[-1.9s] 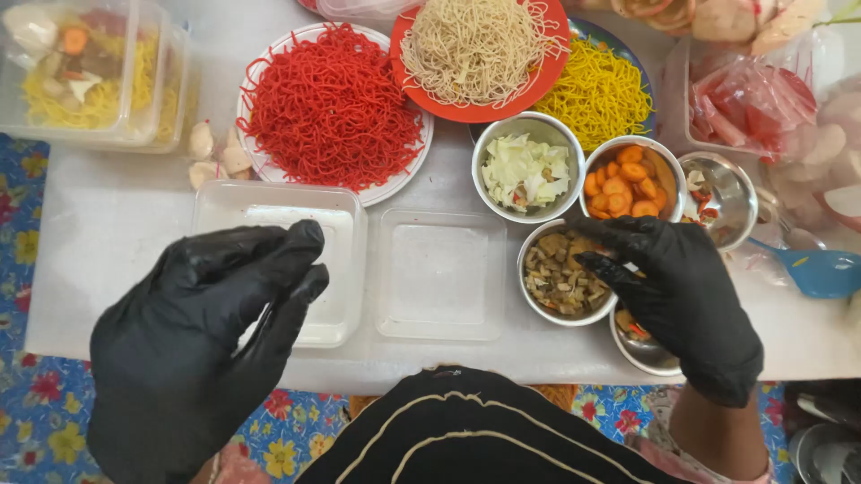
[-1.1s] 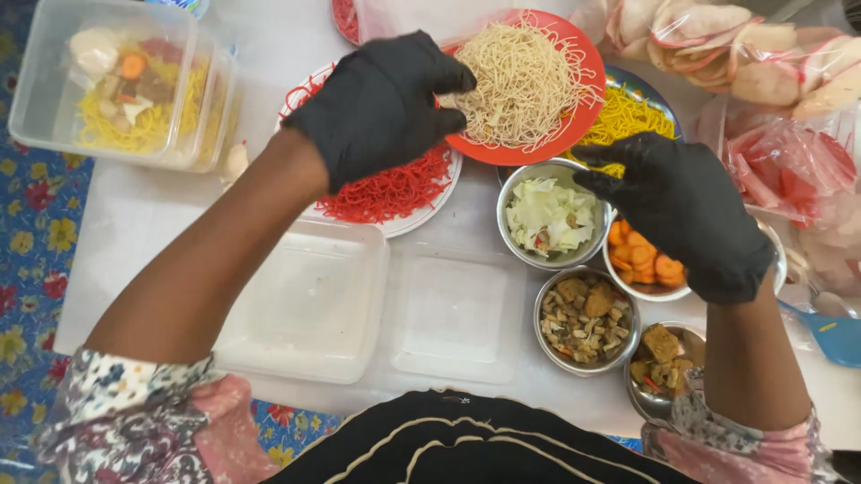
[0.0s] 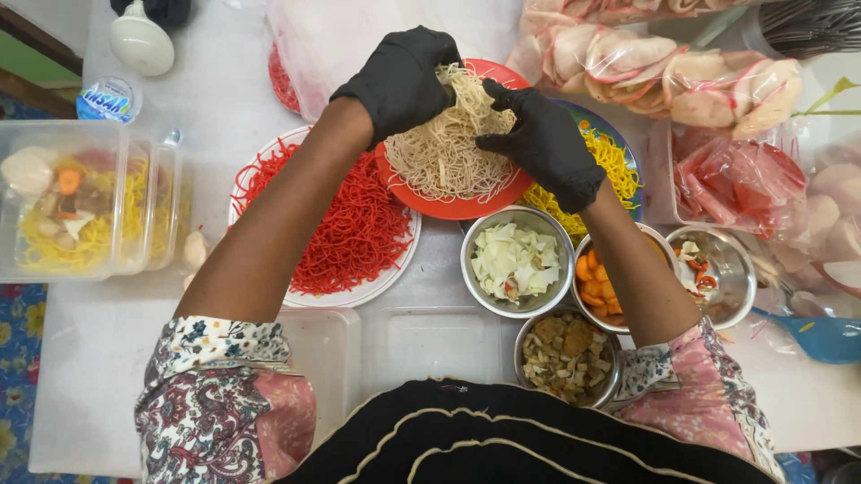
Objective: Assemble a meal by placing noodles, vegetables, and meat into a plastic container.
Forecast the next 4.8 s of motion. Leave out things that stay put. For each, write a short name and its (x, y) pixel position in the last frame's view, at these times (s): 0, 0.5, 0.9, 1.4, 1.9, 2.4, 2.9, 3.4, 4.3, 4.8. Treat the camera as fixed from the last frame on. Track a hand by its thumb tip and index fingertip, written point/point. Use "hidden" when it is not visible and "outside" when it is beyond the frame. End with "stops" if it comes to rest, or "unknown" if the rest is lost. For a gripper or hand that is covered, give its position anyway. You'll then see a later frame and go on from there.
handful of pale noodles: (464, 102) (481, 108) (477, 105) (469, 112) (466, 117) (468, 119) (467, 117) (463, 135) (476, 132) (472, 100)
red plate of pale noodles: (457, 140) (457, 140) (457, 140) (457, 140) (467, 138) (467, 138) (466, 140) (459, 157) (456, 167) (456, 167)
left hand: (449, 92)/(454, 66) (458, 131)/(475, 107) (458, 105)/(472, 77) (462, 153)/(470, 85) (455, 149)/(466, 86) (454, 149)/(464, 88) (452, 150)/(462, 89) (448, 168)/(461, 116) (461, 138)/(478, 100) (470, 99)/(484, 67)
right hand: (479, 146)/(488, 83) (474, 147)/(478, 121) (464, 158)/(460, 99) (484, 132)/(480, 111) (533, 208)/(553, 205) (549, 247)/(553, 232) (529, 139)/(537, 122) (522, 152)/(521, 149) (473, 190)/(475, 110) (439, 183)/(446, 98)

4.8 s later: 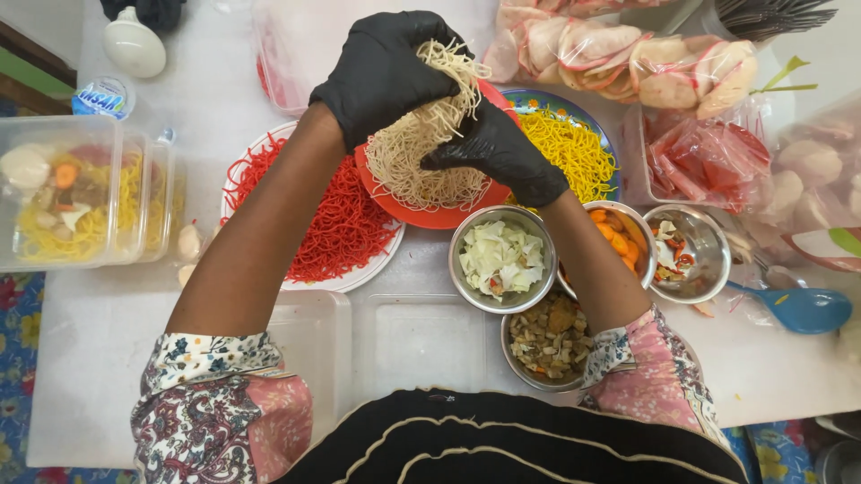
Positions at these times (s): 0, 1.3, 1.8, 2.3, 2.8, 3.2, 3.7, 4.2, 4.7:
handful of pale noodles: (448, 83) (412, 93) (423, 241) (442, 374) (432, 344) (435, 344) (439, 364) (433, 362) (430, 363)
red plate of pale noodles: (436, 152) (433, 154) (446, 156) (439, 198) stops
left hand: (446, 82)/(458, 52) (403, 98)/(429, 67) (424, 263)/(451, 205) (436, 382)/(449, 356) (410, 354)/(420, 334) (453, 372)/(430, 316) (432, 368)/(429, 347) (424, 361)/(420, 340) (409, 353)/(411, 331)
right hand: (421, 164)/(425, 85) (455, 120)/(449, 122) (463, 142)/(459, 132) (474, 209)/(488, 181) (489, 355)/(482, 319) (484, 386)/(479, 363) (476, 379)/(473, 357) (446, 372)/(447, 364) (456, 365)/(453, 359)

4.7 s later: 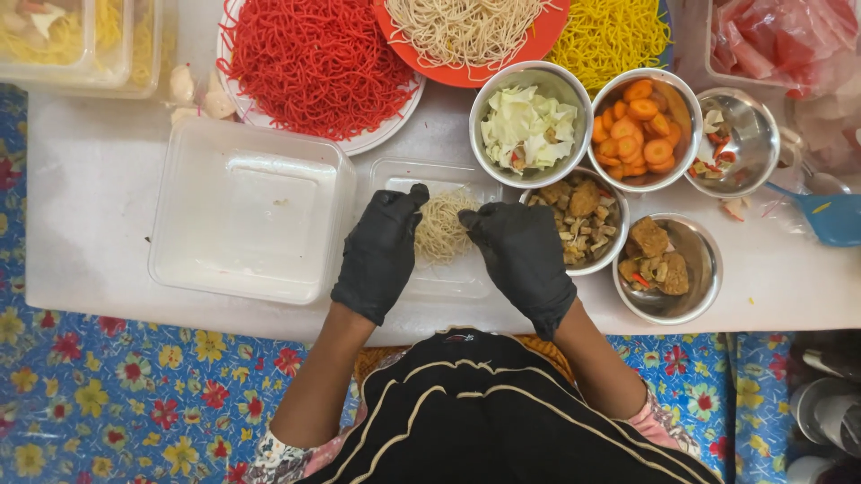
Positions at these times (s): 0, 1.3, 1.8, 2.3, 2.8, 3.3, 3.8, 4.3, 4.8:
handful of pale noodles: (440, 226) (427, 218) (425, 217) (450, 219) (454, 217) (462, 214) (477, 209) (467, 208) (467, 208)
small tan food scrap: hidden hidden hidden hidden hidden hidden (428, 208) (419, 215) (456, 219)
left hand: (418, 216)/(423, 193) (423, 254)/(420, 227) (421, 251)/(418, 222) (440, 217)/(445, 193) (441, 206)/(446, 185) (449, 218)/(451, 199) (451, 214)/(453, 197) (441, 216)/(442, 203) (453, 213)/(455, 209)
right hand: (468, 229)/(466, 222) (445, 238)/(449, 222) (451, 243)/(461, 233) (451, 248)/(453, 229) (451, 249)/(471, 225) (451, 253)/(454, 227) (452, 246)/(456, 223) (459, 232)/(460, 207) (456, 233)/(459, 208)

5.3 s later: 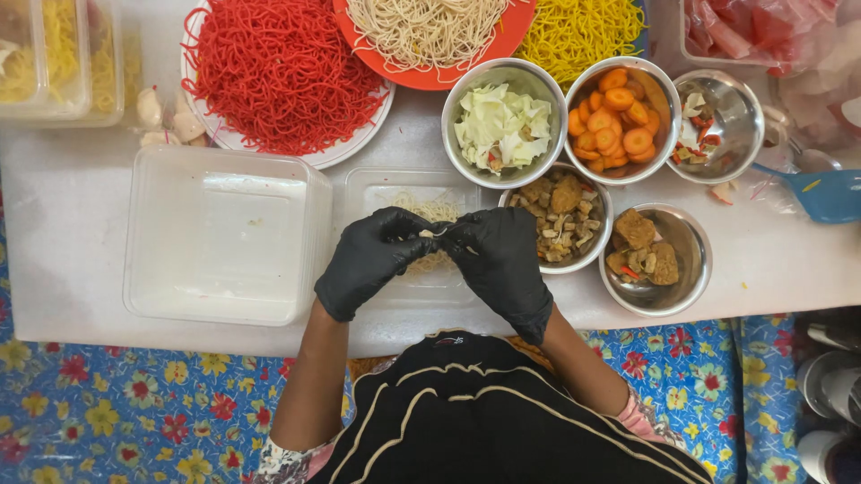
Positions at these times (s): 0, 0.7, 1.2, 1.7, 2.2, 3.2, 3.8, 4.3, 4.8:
handful of pale noodles: (428, 231) (428, 231) (428, 231) (428, 231) (428, 231) (425, 236) (436, 235) (402, 237) (402, 237)
small tan food scrap: (426, 234) (426, 233) (434, 238) (436, 242) (438, 244) (500, 230) hidden hidden hidden
left hand: (436, 245)/(428, 227) (435, 240)/(434, 226) (422, 230)/(425, 230) (432, 246)/(432, 241) (432, 248)/(429, 244) (411, 236)/(400, 228) (435, 233)/(435, 220) (501, 227)/(494, 224) (522, 230)/(509, 231)
right hand: (442, 235)/(441, 228) (445, 227)/(449, 209) (460, 225)/(458, 214) (428, 245)/(435, 227) (429, 253)/(435, 233) (484, 234)/(499, 223) (543, 215)/(559, 216) (545, 225)/(562, 212) (529, 229)/(550, 205)

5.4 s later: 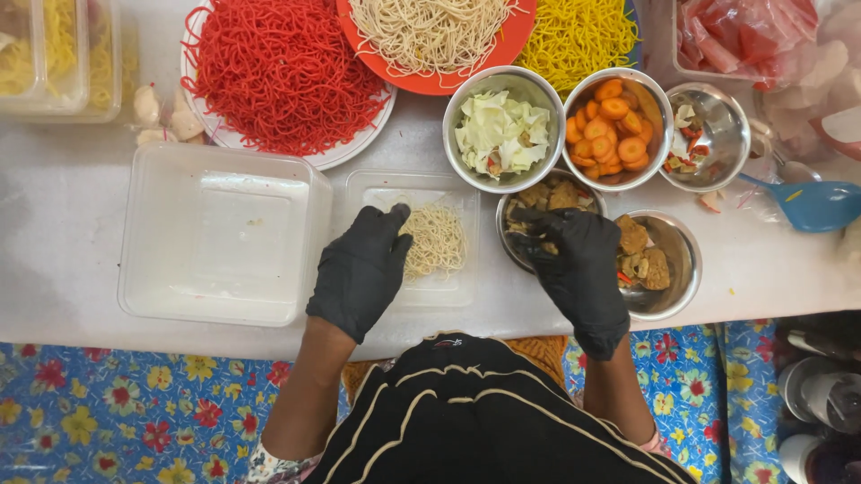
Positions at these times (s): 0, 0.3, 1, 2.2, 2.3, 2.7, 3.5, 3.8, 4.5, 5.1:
handful of pale noodles: (426, 239) (418, 236) stops
left hand: (407, 238)/(408, 208) (401, 242)/(388, 210) (404, 242)/(388, 206) (406, 247)/(396, 233) (405, 253)/(393, 233) (397, 271)/(381, 221) (402, 264)/(392, 224) (412, 268)/(405, 228) (418, 259)/(420, 218) (402, 232)/(385, 190)
right hand: (504, 247)/(528, 219) (438, 249)/(440, 230) (425, 250)/(424, 227) (437, 241)/(434, 224) (437, 239)/(434, 224) (421, 272)/(427, 259) (448, 251)/(441, 230) (459, 244)/(454, 230) (438, 248)/(435, 225) (442, 246)/(437, 223)

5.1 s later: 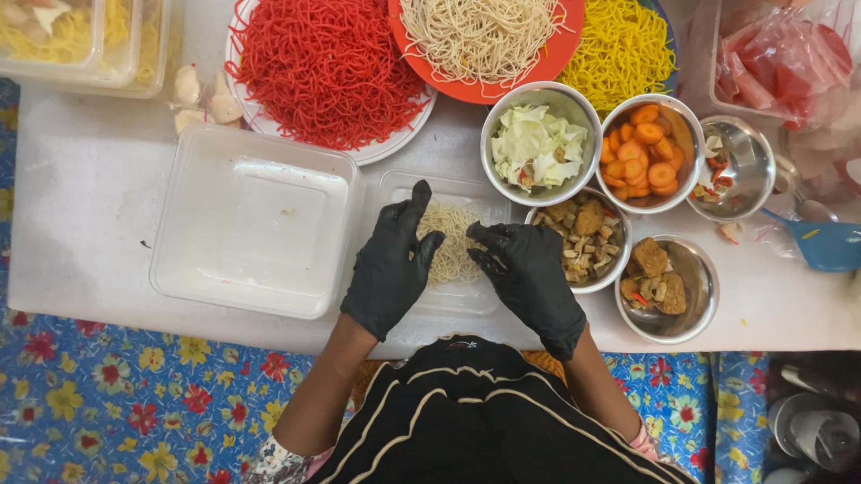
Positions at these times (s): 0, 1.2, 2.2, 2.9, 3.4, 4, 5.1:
left hand: (439, 233)/(428, 191) (437, 258)/(425, 214) (429, 275)/(426, 227) (415, 287)/(432, 242) (439, 258)/(443, 222) (436, 266)/(436, 235) (460, 267)/(461, 242)
right hand: (473, 251)/(471, 228) (476, 239)/(477, 218) (466, 263)/(476, 242) (458, 267)/(458, 251) (496, 261)/(493, 241) (507, 253)/(504, 238) (499, 213)/(496, 193)

